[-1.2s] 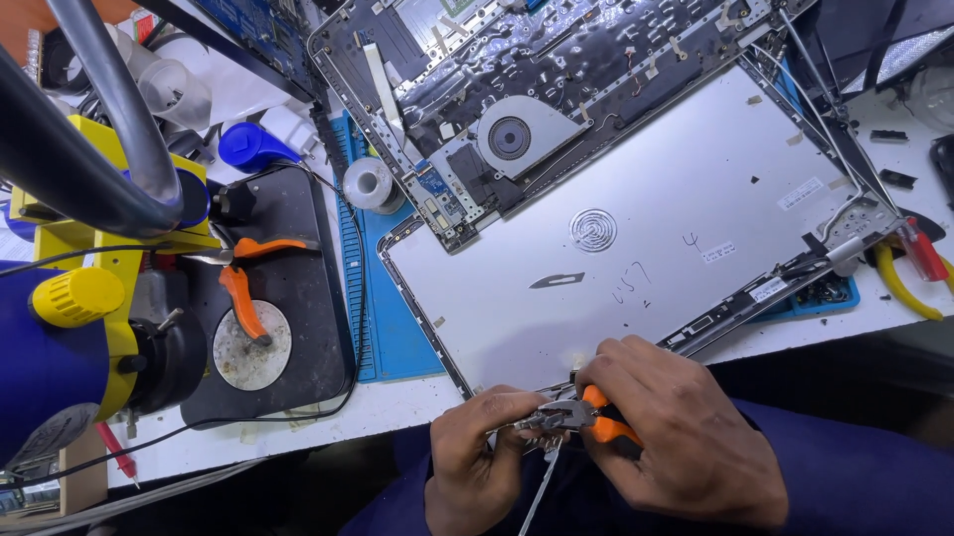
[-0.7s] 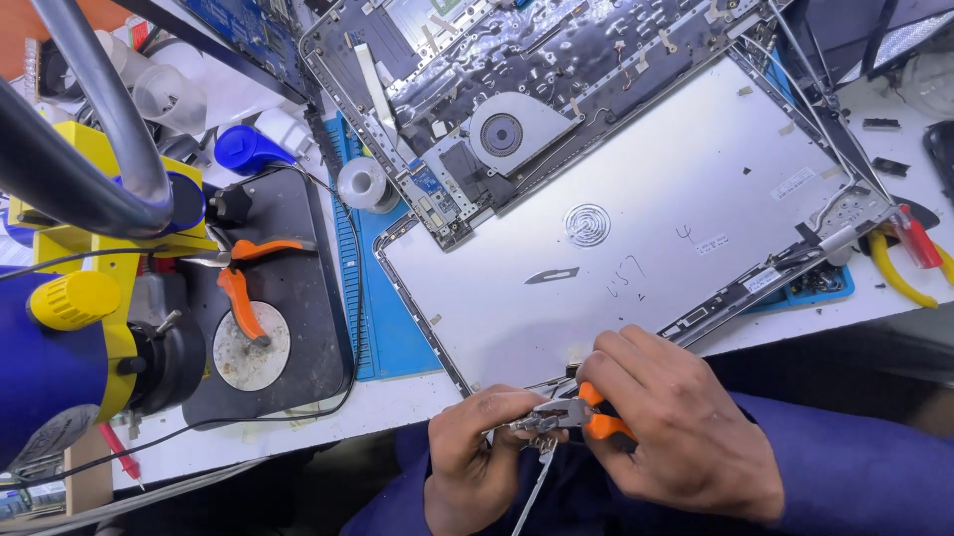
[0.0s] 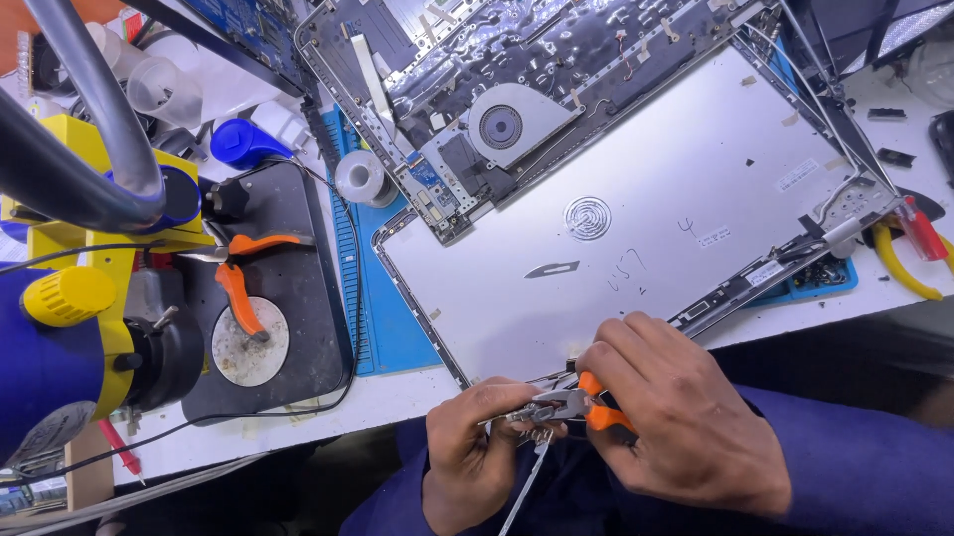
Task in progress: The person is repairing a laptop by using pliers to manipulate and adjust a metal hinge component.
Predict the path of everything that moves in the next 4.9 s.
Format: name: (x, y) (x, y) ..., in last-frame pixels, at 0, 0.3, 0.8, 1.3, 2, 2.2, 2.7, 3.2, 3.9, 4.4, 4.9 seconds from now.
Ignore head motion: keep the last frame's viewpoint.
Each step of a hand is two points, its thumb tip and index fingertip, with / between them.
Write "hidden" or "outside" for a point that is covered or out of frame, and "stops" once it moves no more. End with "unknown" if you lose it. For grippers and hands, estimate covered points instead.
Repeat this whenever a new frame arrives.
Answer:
metal laptop hinge with long rail: (541, 438) (543, 435) (544, 438) (545, 436) (548, 442) (546, 439) (550, 446) (557, 449) stops
left hand: (519, 412)/(544, 394) (519, 414)/(539, 392) (523, 414)/(548, 393) (525, 407)/(547, 394) (528, 414)/(538, 388) (528, 413)/(541, 396) (535, 416)/(552, 418) (535, 444)/(555, 406) (533, 438)/(565, 438) (529, 432)/(561, 447) (526, 426)/(565, 431)
right hand: (589, 407)/(588, 383) (591, 408)/(593, 381) (588, 404)/(594, 387) (595, 402)/(598, 393) (591, 395)/(605, 395) (603, 404)/(601, 394) (610, 410)/(605, 399) (618, 410)/(615, 404) (612, 408)/(609, 404) (607, 410)/(604, 398) (605, 399)/(604, 392)

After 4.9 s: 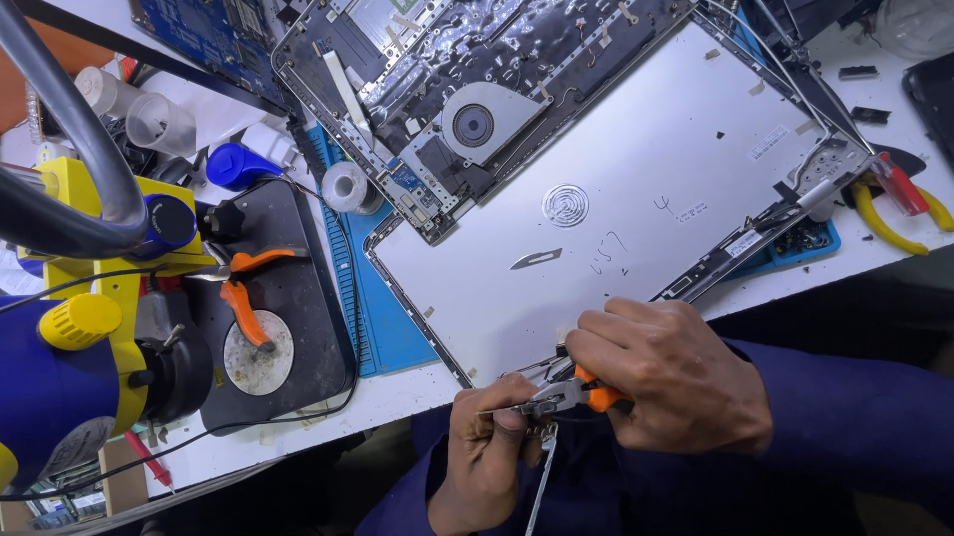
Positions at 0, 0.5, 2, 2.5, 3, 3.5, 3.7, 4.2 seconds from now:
orange-handled combination pliers: (583, 390) (591, 385) (595, 320) (617, 243) (610, 256) (598, 272) (582, 301) (598, 280)
metal laptop hinge with long rail: (547, 433) (562, 439) (495, 352) (489, 360) (490, 357) (496, 356) (506, 365) (512, 363)
left hand: (511, 406)/(555, 410) (523, 424)/(568, 431) (462, 338)/(512, 391) (447, 339)/(517, 391) (443, 343)/(517, 394) (454, 342)/(519, 393) (472, 353)/(486, 419) (473, 350)/(500, 409)
right hand: (594, 378)/(591, 370) (594, 373)/(596, 363) (575, 346)/(555, 313) (588, 257)/(596, 216) (580, 266)/(588, 228) (575, 294)/(566, 245) (563, 331)/(557, 277) (576, 301)/(562, 260)

